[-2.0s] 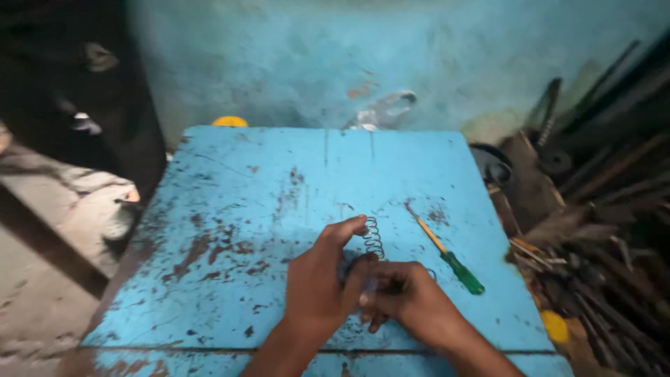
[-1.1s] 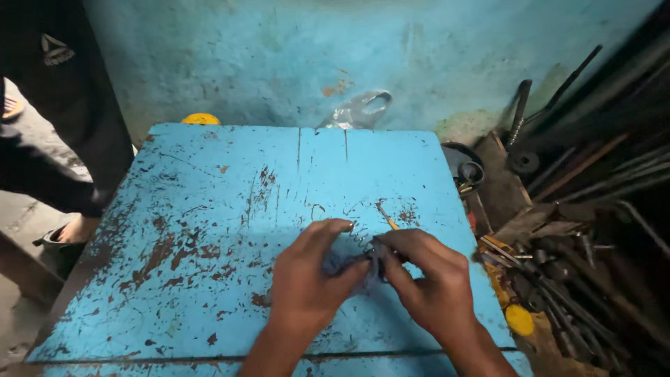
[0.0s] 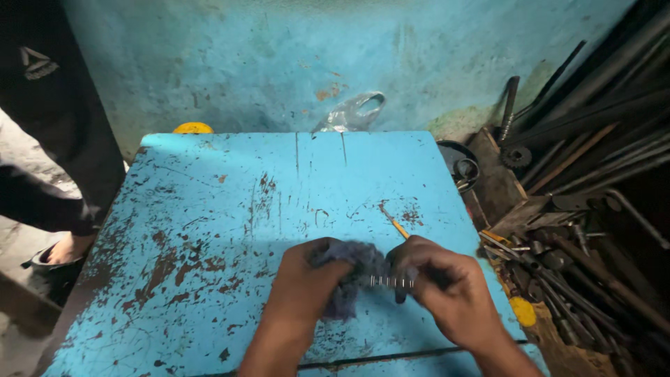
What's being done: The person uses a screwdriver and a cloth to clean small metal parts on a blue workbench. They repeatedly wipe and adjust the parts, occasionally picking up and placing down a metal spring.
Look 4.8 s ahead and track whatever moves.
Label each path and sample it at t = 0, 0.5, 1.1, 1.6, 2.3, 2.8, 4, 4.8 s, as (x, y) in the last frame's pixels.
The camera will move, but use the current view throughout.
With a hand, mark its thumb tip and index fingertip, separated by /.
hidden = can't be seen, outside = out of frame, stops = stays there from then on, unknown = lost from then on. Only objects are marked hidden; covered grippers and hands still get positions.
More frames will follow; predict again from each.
blue-purple cloth rag: (351, 272) (395, 276) (374, 270) (348, 263) (398, 261) (395, 250) (332, 269) (352, 257)
metal coil spring: (390, 282) (380, 259) hidden hidden (423, 263) hidden (427, 270) hidden
left hand: (351, 260)/(355, 252) (395, 290)/(390, 285) (351, 261)/(349, 266) (345, 229)/(365, 248) (404, 283)/(399, 246) (403, 276)/(387, 245) (313, 239)/(340, 226) (369, 263)/(356, 236)
right hand: (409, 279)/(397, 273) (420, 272)/(409, 266) (393, 269)/(396, 258) (374, 285)/(378, 277) (432, 236)/(423, 233) (423, 242)/(424, 243) (438, 239)/(429, 249) (416, 236)/(411, 241)

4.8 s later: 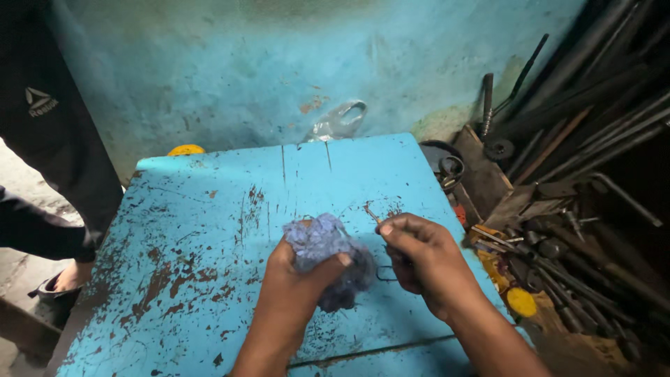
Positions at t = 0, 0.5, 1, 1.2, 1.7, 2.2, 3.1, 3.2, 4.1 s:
blue-purple cloth rag: (329, 257) (321, 267) (334, 277) (333, 275) (339, 282) (338, 282) (333, 273) (333, 272) (341, 283)
metal coil spring: hidden hidden hidden hidden (385, 256) (369, 253) (368, 255) (364, 255) (363, 260)
left hand: (344, 260)/(331, 236) (329, 275)/(322, 248) (332, 261)/(332, 249) (331, 261)/(332, 249) (341, 274)/(339, 251) (341, 275)/(339, 247) (343, 272)/(334, 239) (345, 273)/(334, 238) (329, 278)/(329, 243)
right hand: (389, 230)/(385, 236) (366, 265)/(362, 268) (369, 257)/(369, 252) (384, 245)/(372, 239) (385, 252)/(386, 234) (371, 266)/(369, 246) (374, 266)/(375, 252) (371, 268)/(373, 254) (392, 250)/(385, 242)

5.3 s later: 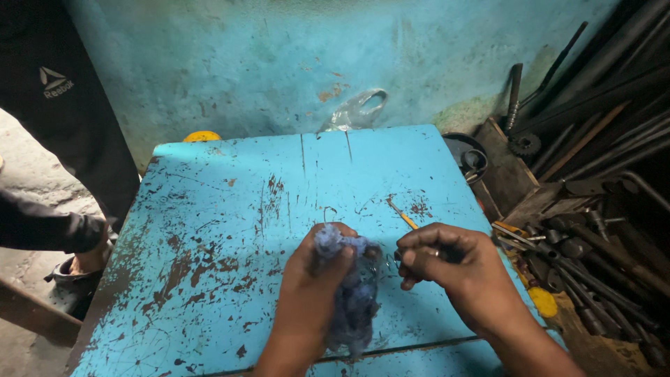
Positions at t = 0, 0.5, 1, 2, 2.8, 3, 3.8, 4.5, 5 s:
blue-purple cloth rag: (351, 288) (349, 282) (338, 269) (352, 281) (343, 284) (338, 276) stops
metal coil spring: (387, 261) (382, 265) (378, 257) (403, 279) (393, 267) (389, 280) (379, 260) (373, 256) (384, 270)
left hand: (350, 251)/(352, 245) (350, 249)/(353, 242) (343, 247)/(337, 224) (376, 278)/(378, 270) (368, 266)/(365, 267) (364, 263)/(365, 268) (363, 262)/(365, 272) (359, 257)/(362, 264) (355, 261)/(355, 262)
right hand: (411, 258)/(402, 248) (407, 257)/(397, 250) (411, 252)/(405, 245) (410, 255)/(387, 286) (392, 276)/(383, 267) (402, 257)/(383, 292) (385, 272)/(382, 280) (380, 267)/(374, 270) (391, 250)/(382, 287)

